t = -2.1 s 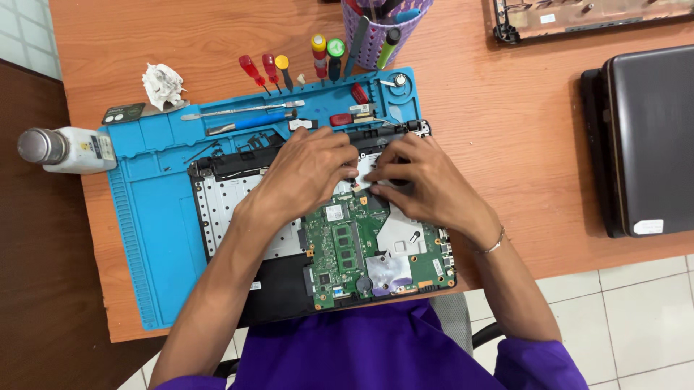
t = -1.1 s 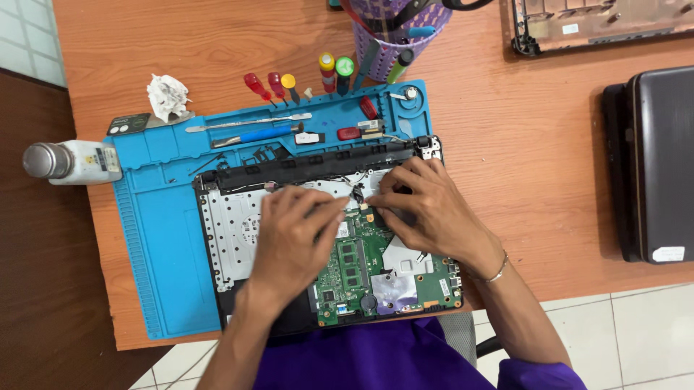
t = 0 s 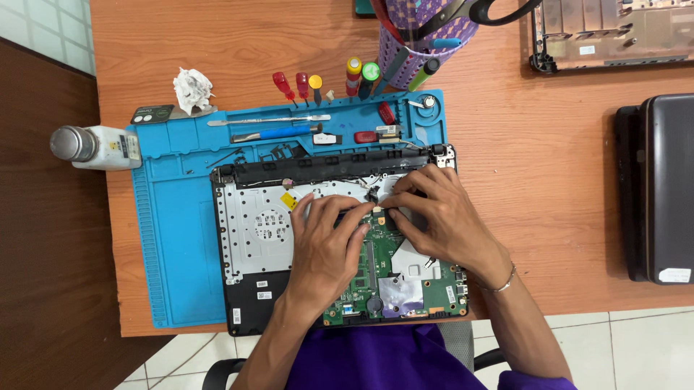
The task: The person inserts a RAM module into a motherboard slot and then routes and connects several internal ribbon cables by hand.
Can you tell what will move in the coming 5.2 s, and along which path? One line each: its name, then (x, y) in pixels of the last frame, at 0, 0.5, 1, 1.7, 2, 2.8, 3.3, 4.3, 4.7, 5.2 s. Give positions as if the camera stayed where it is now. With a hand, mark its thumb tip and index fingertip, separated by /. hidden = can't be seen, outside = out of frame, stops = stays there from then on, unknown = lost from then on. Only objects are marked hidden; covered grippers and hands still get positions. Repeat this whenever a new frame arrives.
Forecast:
black power jack cable with white connector: (375, 190) (375, 190) (373, 191) (374, 192) (375, 192) (368, 191) (336, 217) (387, 177) (392, 176) (395, 175)
left hand: (365, 229)/(371, 207) (370, 226)/(369, 206) (372, 221)/(370, 204) (372, 220)/(371, 206) (364, 218)/(370, 206) (374, 214)/(364, 206) (311, 223)/(314, 217) (347, 201)/(343, 184) (351, 201)/(348, 196) (363, 205)/(361, 193)
right hand: (394, 217)/(386, 205) (394, 217)/(384, 204) (392, 220)/(383, 206) (388, 223)/(383, 207) (388, 223)/(385, 206) (391, 217)/(377, 203) (399, 199)/(400, 159) (440, 171)/(442, 155) (449, 179)/(446, 152) (456, 175)/(458, 155)

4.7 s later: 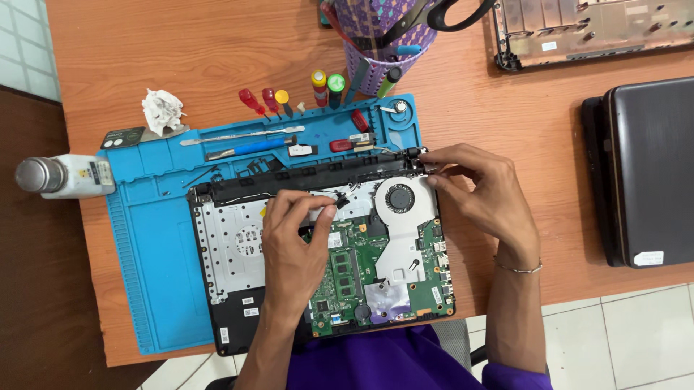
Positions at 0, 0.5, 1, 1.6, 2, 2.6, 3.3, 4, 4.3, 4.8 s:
black power jack cable with white connector: (371, 182) (374, 181) (379, 182) (380, 183) (385, 182) (398, 180) (402, 176) (405, 177) (406, 176) (424, 174)
left hand: (331, 210)/(328, 205) (344, 213)/(342, 200) (354, 212)/(349, 204) (341, 215)/(337, 206) (367, 207)/(354, 179) (374, 185)/(375, 171) (374, 182)/(373, 171) (374, 182)/(373, 170) (374, 182)/(374, 170) (388, 171)/(408, 151)
right hand: (427, 181)/(422, 156) (434, 177)/(435, 157) (439, 176)/(435, 154) (436, 173)/(423, 149) (440, 175)/(415, 144) (442, 178)/(421, 144) (447, 175)/(425, 142) (444, 168)/(425, 141) stops

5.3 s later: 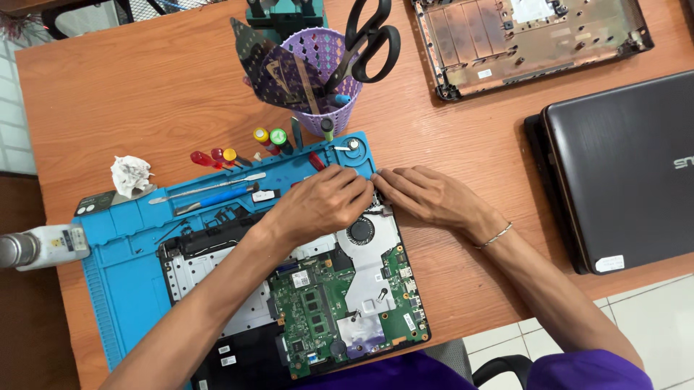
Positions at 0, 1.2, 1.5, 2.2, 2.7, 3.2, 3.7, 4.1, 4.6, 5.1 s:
left hand: (353, 199)/(363, 185) (361, 198)/(365, 185) (374, 206)/(367, 187) (363, 197)/(367, 182) (370, 208)/(368, 185) (367, 201)/(362, 189) (358, 199)/(357, 188) (364, 199)/(360, 188) (365, 199)/(365, 188) (374, 194)/(367, 186)
right hand: (401, 195)/(378, 174) (396, 190)/(380, 171) (398, 192)/(380, 171) (386, 196)/(379, 169) (392, 188)/(384, 171) (398, 191)/(383, 168) (396, 192)/(386, 172) (397, 188)/(385, 170) (390, 196)/(383, 178) (383, 191)/(379, 175)

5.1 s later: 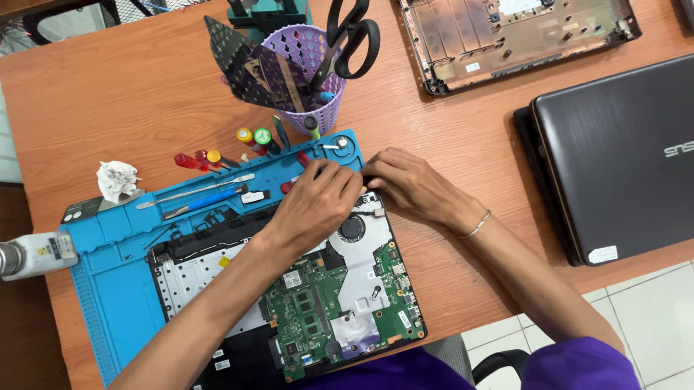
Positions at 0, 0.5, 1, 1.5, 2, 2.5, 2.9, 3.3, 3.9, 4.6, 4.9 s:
black power jack cable with white connector: (364, 212) (364, 212) (344, 218) (335, 213) (337, 210) (338, 209) stops
left hand: (360, 192)/(353, 184) (358, 182)/(354, 182) (305, 202)/(310, 190) (299, 229)/(296, 218) (310, 225)/(307, 214) (303, 228)/(314, 207) (302, 229)/(313, 206) (300, 227)/(313, 205) (300, 227)/(314, 205) (298, 227)/(312, 205) (328, 220)/(325, 206)
right hand: (369, 188)/(365, 172) (369, 170)/(372, 172) (382, 197)/(388, 188) (381, 213)/(380, 202) (375, 203)/(375, 193) (384, 203)/(376, 191) stops

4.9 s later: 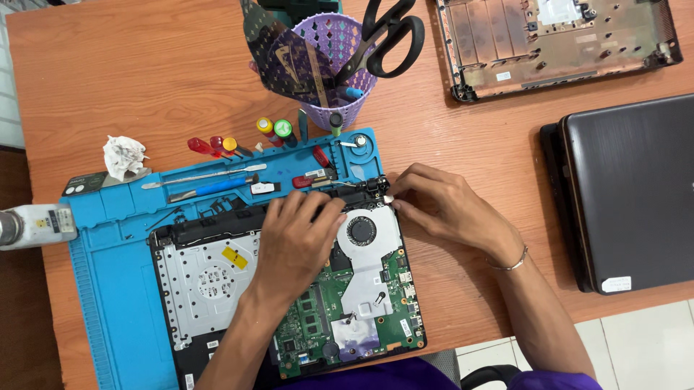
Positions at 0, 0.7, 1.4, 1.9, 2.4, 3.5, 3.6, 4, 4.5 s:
black power jack cable with white connector: (356, 206) (382, 202) stops
left hand: (342, 218)/(340, 203) (352, 216)/(375, 199) (352, 218)/(372, 202) (350, 219)/(372, 201) (344, 215)/(363, 198) (347, 217)/(369, 200) (345, 218)/(367, 202) (345, 216)/(365, 199) (353, 219)/(375, 203)

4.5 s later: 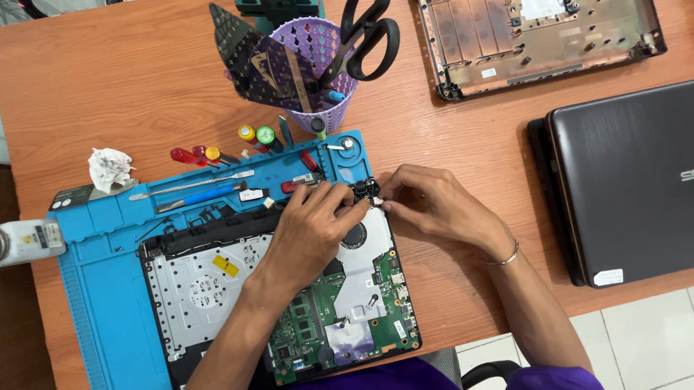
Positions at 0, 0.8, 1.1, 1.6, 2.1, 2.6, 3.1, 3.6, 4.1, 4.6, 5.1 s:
black power jack cable with white connector: (370, 204) (366, 204) (369, 203) (363, 205) (352, 203) (323, 211) (323, 211) (323, 210) (323, 214) (310, 225) (312, 226)
left hand: (344, 218)/(366, 201) (334, 216)/(358, 200) (342, 217)/(362, 199) (331, 213)/(353, 201) (309, 216)/(340, 199) (302, 219)/(304, 207) (287, 220)/(304, 212) (290, 227)/(306, 211) (298, 244)/(313, 222) (280, 262)/(286, 243) (296, 256)/(299, 244)
right hand: (386, 207)/(386, 195) (386, 206)/(385, 192) (386, 208)/(383, 195) (386, 207)/(379, 194) (385, 210)/(374, 197) (377, 214)/(352, 197) (363, 226)/(333, 206) (362, 225)/(334, 207) (359, 227)/(331, 209) (349, 234)/(328, 210) (345, 231)/(329, 212)

